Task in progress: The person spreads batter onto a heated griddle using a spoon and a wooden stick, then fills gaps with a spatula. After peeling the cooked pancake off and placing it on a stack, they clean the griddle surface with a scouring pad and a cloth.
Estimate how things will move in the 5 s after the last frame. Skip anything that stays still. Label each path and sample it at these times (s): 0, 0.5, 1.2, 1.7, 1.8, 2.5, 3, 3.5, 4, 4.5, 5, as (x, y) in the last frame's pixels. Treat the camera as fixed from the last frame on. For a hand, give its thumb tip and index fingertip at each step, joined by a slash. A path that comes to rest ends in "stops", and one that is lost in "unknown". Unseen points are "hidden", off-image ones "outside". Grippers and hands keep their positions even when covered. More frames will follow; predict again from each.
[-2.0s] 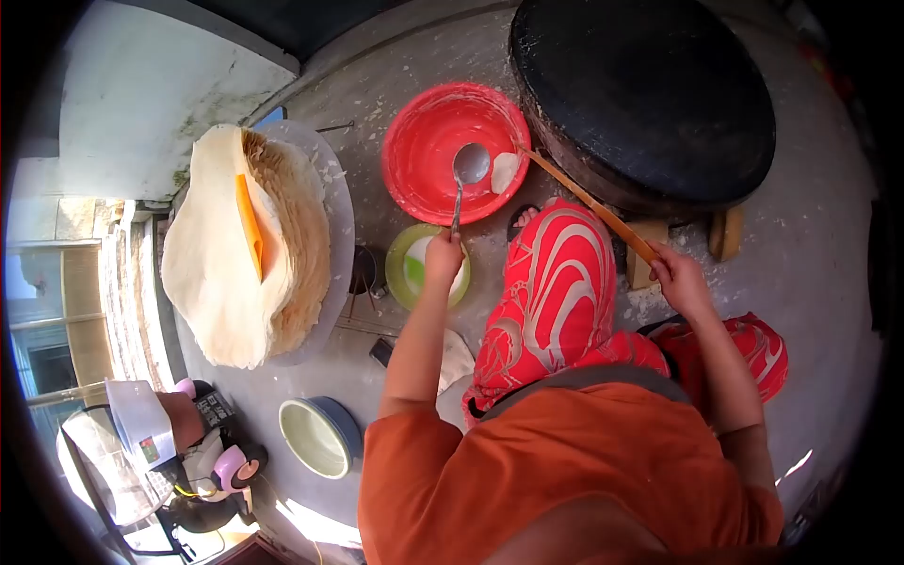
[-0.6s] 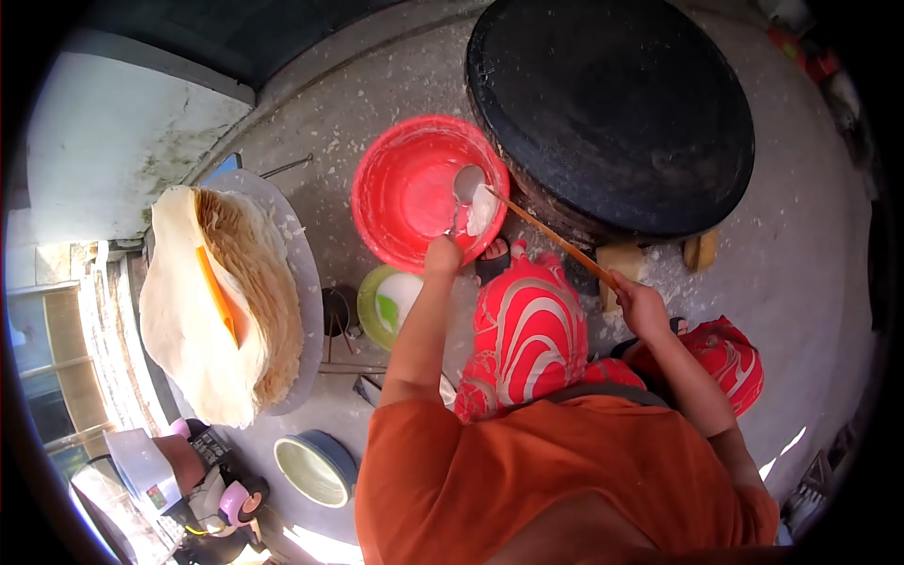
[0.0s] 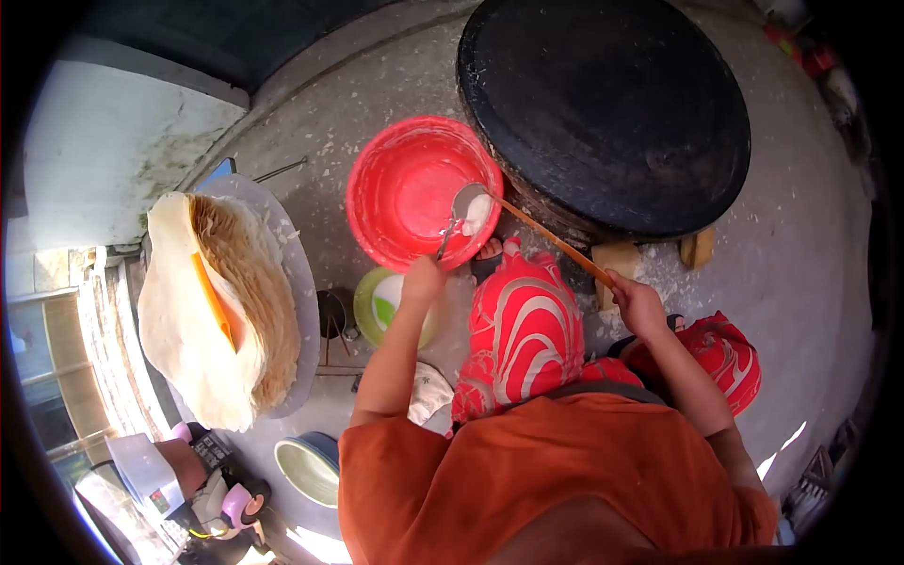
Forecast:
metal ladle: (452, 226) (450, 229) (454, 237) (459, 217) (455, 230) (437, 249) (466, 242) (398, 201) (499, 67) (508, 73) (492, 53)
flat wooden spreading stick: (559, 243) (559, 244) (560, 239) (560, 236) (562, 239) (561, 239) (558, 241) (585, 181) (646, 131) (620, 116) (592, 112)
left hand: (438, 259)/(434, 266) (435, 266)/(432, 266) (449, 267)/(445, 272) (452, 250)/(448, 255) (448, 270)/(444, 274) (435, 281)/(433, 292) (454, 266)/(468, 267) (385, 263)/(411, 261) (499, 93)/(511, 93) (511, 112)/(518, 108) (482, 89)/(518, 76)
right hand: (617, 292)/(610, 272) (617, 292)/(610, 272) (619, 288)/(612, 271) (619, 288)/(613, 269) (619, 289)/(613, 269) (618, 290)/(611, 271) (618, 290)/(613, 272) (655, 282)/(650, 268) (686, 226)/(691, 193) (665, 187)/(663, 154) (664, 188)/(649, 151)

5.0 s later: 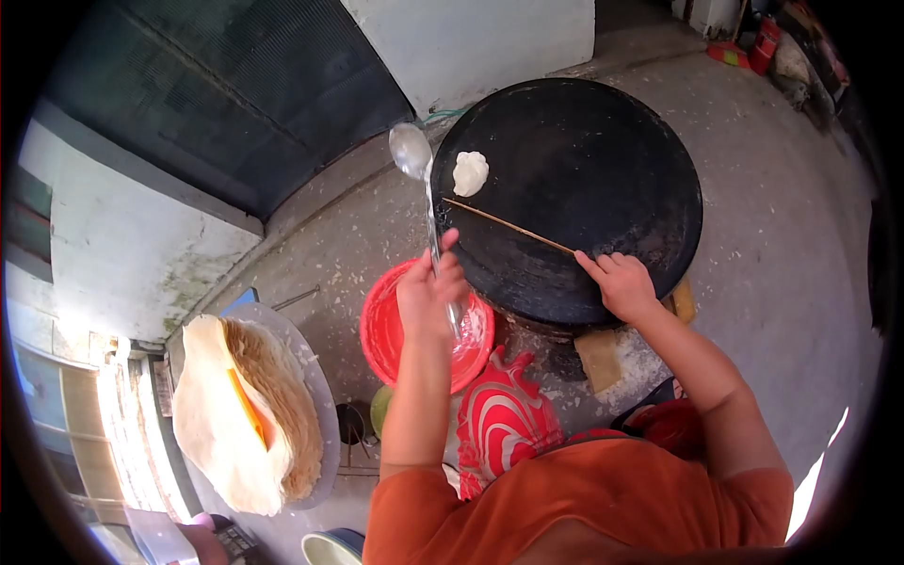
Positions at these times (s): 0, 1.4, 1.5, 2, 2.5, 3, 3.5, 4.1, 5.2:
metal ladle: (431, 219) (451, 312) (452, 312) (450, 315) (440, 317) (445, 316) (442, 316) (446, 318) (434, 324)
flat wooden spreading stick: (530, 234) (551, 177) (523, 192) (583, 165) (552, 196) (611, 154) (622, 171) (669, 168) (623, 182)
left hand: (428, 249)/(452, 233) (455, 345)/(475, 331) (456, 346)/(475, 331) (455, 352)/(476, 336) (447, 351)/(466, 335) (447, 355)/(467, 339) (444, 352)/(464, 335) (446, 350)/(466, 337) (436, 356)/(454, 344)
right hand: (605, 280)/(584, 254) (585, 220)/(579, 197) (567, 237)/(554, 210) (610, 209)/(604, 183) (585, 249)/(580, 216) (625, 206)/(627, 175) (632, 240)/(640, 204) (688, 218)/(685, 200) (640, 209)/(637, 200)

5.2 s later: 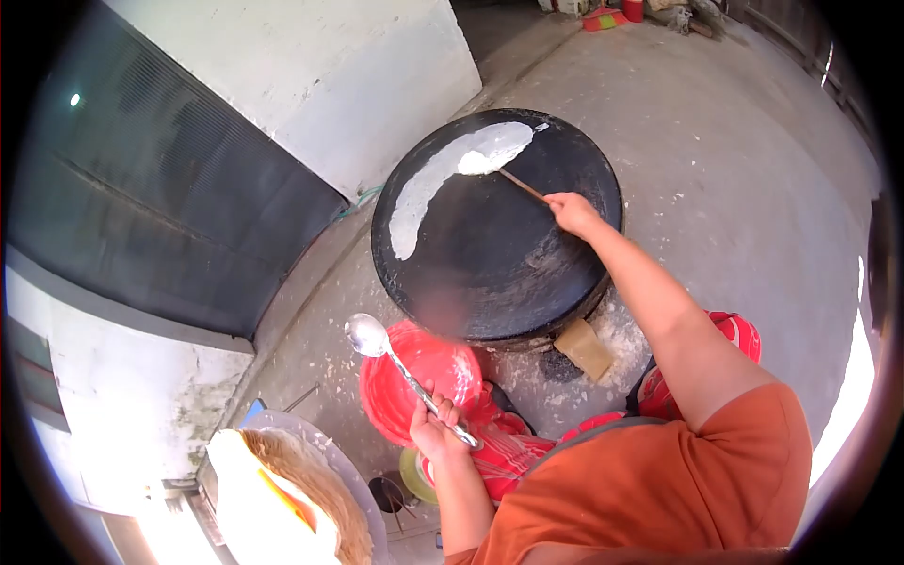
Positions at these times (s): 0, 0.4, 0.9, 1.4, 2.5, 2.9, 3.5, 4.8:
metal ladle: (405, 373) (401, 378) (399, 382) (402, 382) (384, 399) (380, 405) (376, 411) (397, 404)
flat wooden spreading stick: (528, 189) (519, 209) (526, 191) (483, 249) (505, 296) (432, 317) (462, 355) (546, 331)
left hand: (417, 399)/(428, 384) (414, 403)/(423, 388) (411, 406)/(421, 389) (412, 404)/(422, 389) (397, 419)/(408, 405) (393, 425)/(403, 411) (391, 431)/(400, 418) (405, 417)/(415, 410)
right hand: (552, 205)/(548, 198) (552, 233)/(545, 225) (559, 216)/(554, 206) (521, 256)/(512, 248) (563, 357)/(557, 332) (449, 352)/(441, 319) (481, 400)/(482, 362) (568, 376)/(558, 343)

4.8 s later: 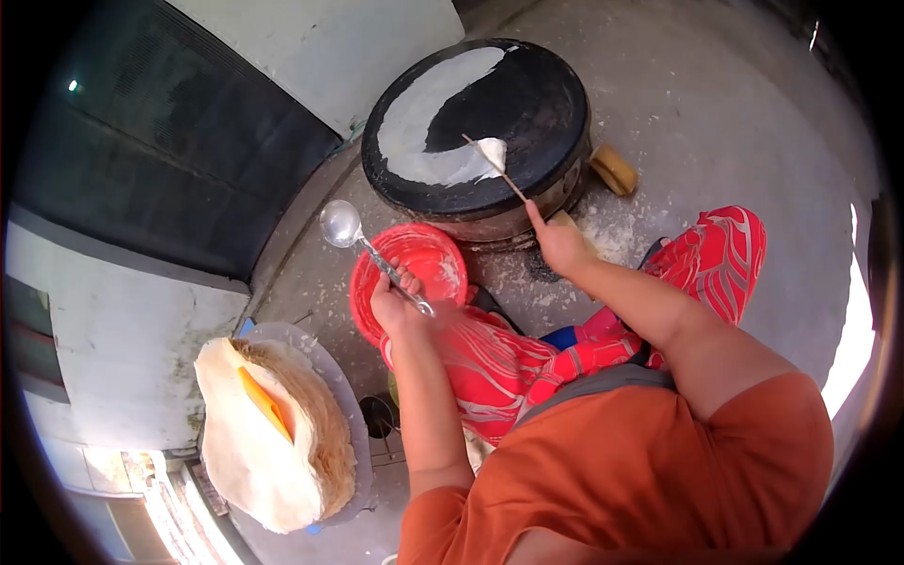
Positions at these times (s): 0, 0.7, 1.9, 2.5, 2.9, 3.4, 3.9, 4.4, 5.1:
metal ladle: (374, 254) (391, 239) (399, 226) (397, 219) (393, 220) (392, 222) (389, 236) (386, 241) (381, 247)
flat wooden spreading stick: (518, 194) (542, 195) (585, 127) (568, 63) (567, 54) (558, 64) (514, 92) (503, 94) (490, 111)
left hand: (382, 271)/(392, 260) (393, 253)/(405, 239) (400, 244)/(412, 228) (400, 238)/(411, 223) (394, 240)/(407, 223) (396, 245)/(409, 229) (393, 256)/(405, 240) (391, 262)/(401, 248) (389, 265)/(398, 251)
right hand: (546, 241)/(532, 204) (583, 219)/(562, 198) (623, 129)/(603, 113) (597, 71)/(577, 63) (596, 63)/(576, 52) (580, 74)/(573, 72) (543, 97)/(534, 94) (517, 105)/(511, 103) (514, 119)/(508, 117)

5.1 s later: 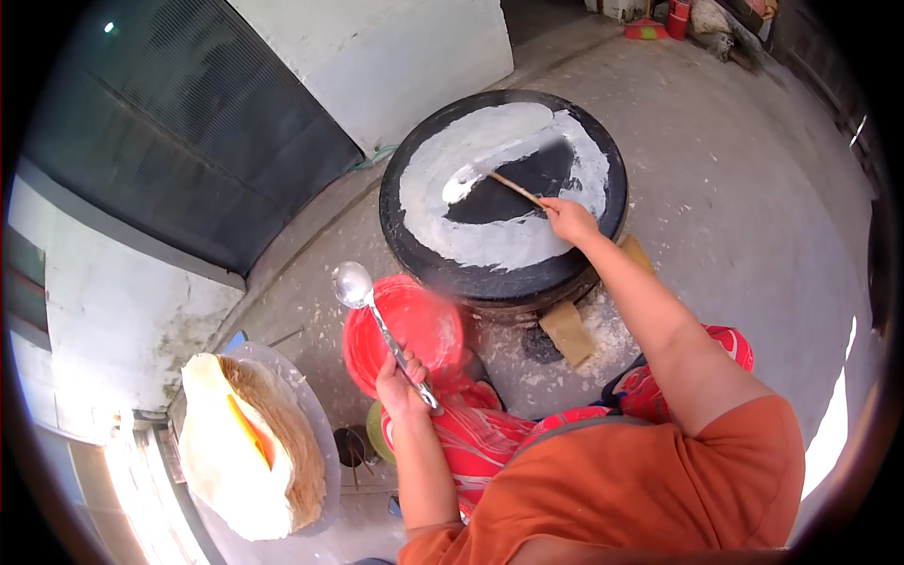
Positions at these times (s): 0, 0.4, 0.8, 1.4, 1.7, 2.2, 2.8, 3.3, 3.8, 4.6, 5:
flat wooden spreading stick: (525, 194) (544, 216) (520, 210) (531, 228) (545, 220) (595, 199) (615, 198) (580, 216) (522, 248) (531, 253) (555, 247)
right hand: (548, 210)/(542, 203) (574, 227)/(559, 212) (546, 243)/(531, 222) (566, 260)/(554, 241) (576, 253)/(570, 235) (610, 230)/(607, 215) (615, 212)/(608, 209) (595, 232)/(591, 224) (549, 262)/(542, 253) (568, 281)/(555, 259) (585, 285)/(575, 261)

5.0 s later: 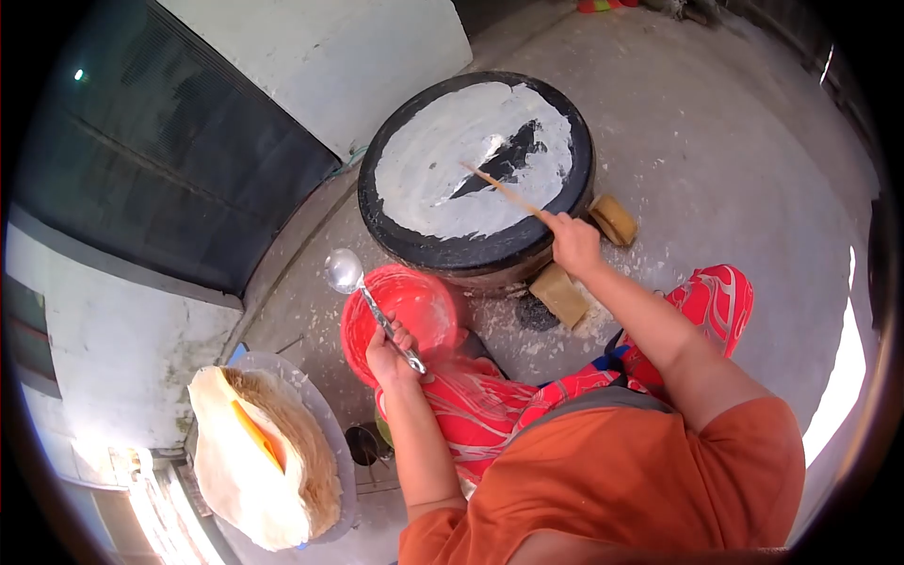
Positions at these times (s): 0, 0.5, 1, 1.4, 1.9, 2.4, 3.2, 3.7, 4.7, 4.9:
metal ladle: (373, 307) (377, 303) (379, 301) (380, 300) (379, 302) (379, 303) (353, 307) (397, 362) stops
flat wooden spreading stick: (525, 203) (578, 166) (567, 177) (526, 207) (520, 229) (548, 209) (507, 209) (443, 268) (406, 406) (410, 408)
green plastic spatula: hidden hidden hidden hidden hidden hidden hidden (393, 427) (403, 443) (407, 437)
left hand: (378, 324)/(390, 314) (379, 321)/(392, 312) (381, 319)/(393, 309) (383, 317)/(395, 308) (381, 319)/(394, 310) (382, 320)/(393, 311) (357, 329)/(369, 313) (400, 375)/(410, 377) (433, 453)/(440, 451) (442, 453)/(451, 452)
right hand: (561, 235)/(547, 214) (600, 207)/(594, 182) (595, 194)/(589, 187) (551, 220)/(544, 213) (554, 249)/(536, 230) (573, 233)/(569, 222) (542, 243)/(527, 222) (503, 285)/(490, 272) (423, 398)/(421, 394) (426, 399)/(420, 395)

